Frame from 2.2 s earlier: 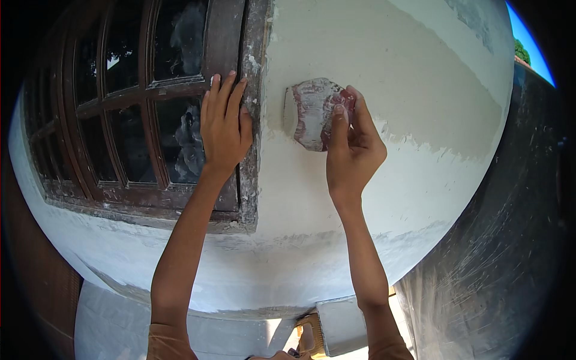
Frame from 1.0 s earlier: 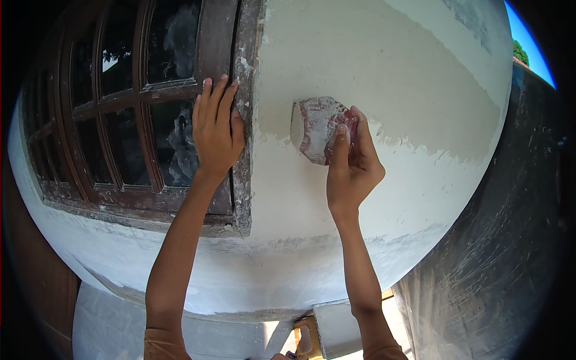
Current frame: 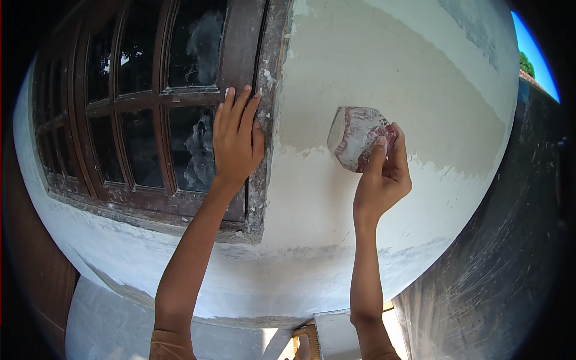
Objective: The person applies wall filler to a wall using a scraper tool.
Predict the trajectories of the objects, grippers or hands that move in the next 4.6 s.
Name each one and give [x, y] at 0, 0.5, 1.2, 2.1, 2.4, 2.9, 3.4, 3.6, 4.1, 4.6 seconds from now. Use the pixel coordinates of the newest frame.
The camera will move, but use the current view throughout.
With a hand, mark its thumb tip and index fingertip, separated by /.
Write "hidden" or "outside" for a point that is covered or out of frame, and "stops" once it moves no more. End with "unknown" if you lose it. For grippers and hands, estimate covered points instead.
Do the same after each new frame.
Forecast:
red plaster-covered scraper: [360, 139] [370, 140] [362, 130] [344, 134] [327, 137] [350, 137] [362, 136] [340, 129] [373, 134] [390, 148]
right hand: [380, 137]/[391, 120] [396, 140]/[406, 126] [386, 131]/[393, 117] [367, 134]/[375, 117] [354, 138]/[362, 120] [369, 139]/[378, 122] [379, 135]/[388, 118] [363, 132]/[371, 113] [391, 134]/[399, 118] [408, 150]/[415, 140]

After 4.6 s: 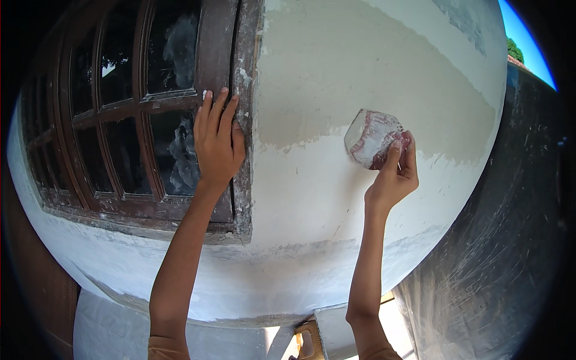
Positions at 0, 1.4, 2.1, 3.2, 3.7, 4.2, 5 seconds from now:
red plaster-covered scraper: [375, 139] [321, 127] [374, 123] [386, 131] [383, 164] [415, 234] [371, 316]
right hand: [394, 141]/[401, 129] [349, 128]/[356, 113] [392, 127]/[398, 115] [408, 136]/[413, 126] [413, 166]/[421, 150] [438, 232]/[438, 216] [380, 315]/[381, 311]

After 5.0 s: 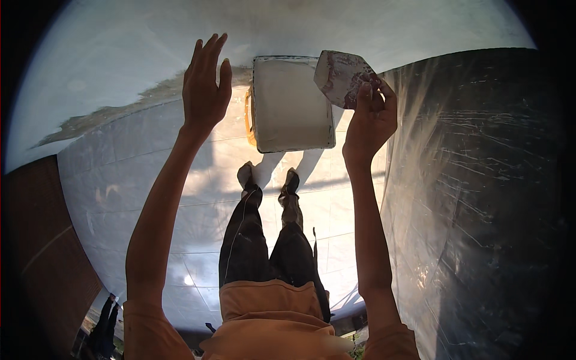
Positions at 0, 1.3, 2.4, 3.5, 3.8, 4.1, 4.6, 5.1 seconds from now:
red plaster-covered scraper: [347, 79] [305, 104] [296, 106] [298, 110] [297, 111] [302, 105] [359, 17] hidden
left hand: [226, 60]/[224, 36] [266, 125]/[261, 111] [281, 132]/[278, 122] [283, 133]/[278, 124] [280, 132]/[276, 123] [272, 132]/[269, 123] [212, 28]/[206, 5] unknown
right hand: [366, 85]/[370, 78] [314, 106]/[317, 99] [302, 100]/[305, 94] [307, 104]/[309, 98] [308, 103]/[307, 99] [319, 101]/[316, 96] [386, 37]/[382, 19] unknown

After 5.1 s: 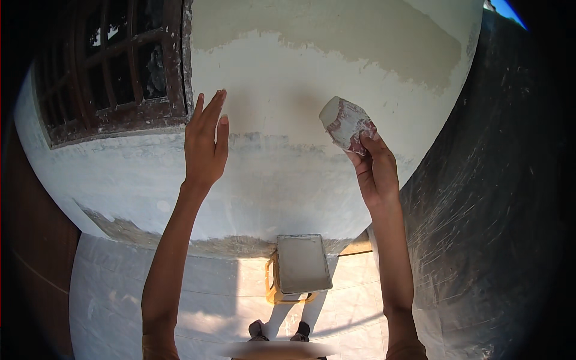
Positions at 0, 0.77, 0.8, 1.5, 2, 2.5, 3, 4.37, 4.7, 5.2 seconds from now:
red plaster-covered scraper: [347, 124] [351, 61] [347, 61] [299, 38] [254, 32] [249, 50] [251, 70] [271, 43] [261, 43] [253, 41]
left hand: [222, 117]/[223, 94] [204, 47]/[205, 24] [204, 47]/[204, 23] [193, 44]/[195, 24] [204, 41]/[202, 21] [205, 45]/[202, 24] unknown
right hand: [366, 134]/[363, 124] [371, 74]/[360, 66] [368, 71]/[357, 64] [311, 45]/[314, 38] [265, 53]/[253, 33] [246, 72]/[232, 65] [252, 93]/[236, 84] [285, 44]/[298, 34] [273, 43]/[286, 32] [262, 41]/[275, 29]

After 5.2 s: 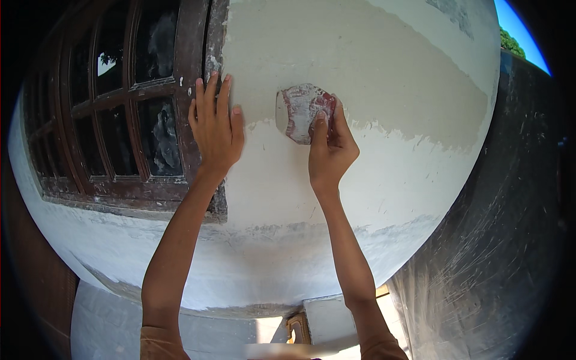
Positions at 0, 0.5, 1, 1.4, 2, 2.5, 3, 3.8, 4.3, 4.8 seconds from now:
red plaster-covered scraper: [305, 113] [320, 116] [358, 122] [355, 119] [364, 120] [328, 114] [315, 106] [335, 105] [356, 110] [340, 102]
right hand: [319, 116]/[332, 99] [335, 121]/[347, 104] [373, 127]/[384, 116] [364, 123]/[376, 111] [382, 126]/[394, 114] [347, 116]/[358, 102] [341, 108]/[353, 95] [350, 108]/[360, 95] [370, 113]/[382, 103] [358, 110]/[369, 99]

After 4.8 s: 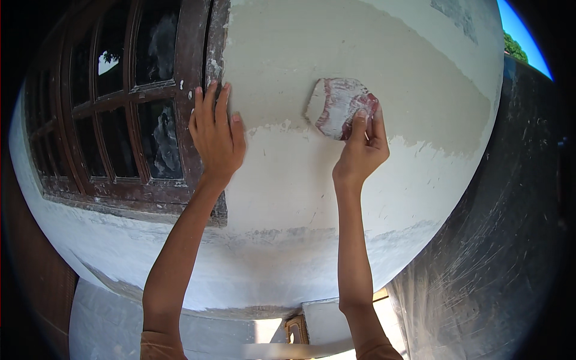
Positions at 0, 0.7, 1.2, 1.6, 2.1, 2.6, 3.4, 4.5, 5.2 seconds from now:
red plaster-covered scraper: [341, 108] [285, 109] [317, 108] [338, 106] [321, 110] [326, 114] [323, 109] [289, 106] [355, 119]
right hand: [359, 116]/[370, 104] [306, 111]/[317, 97] [342, 111]/[353, 99] [360, 111]/[372, 100] [342, 111]/[353, 98] [348, 118]/[359, 106] [346, 112]/[357, 99] [316, 109]/[327, 93] [368, 122]/[379, 113]

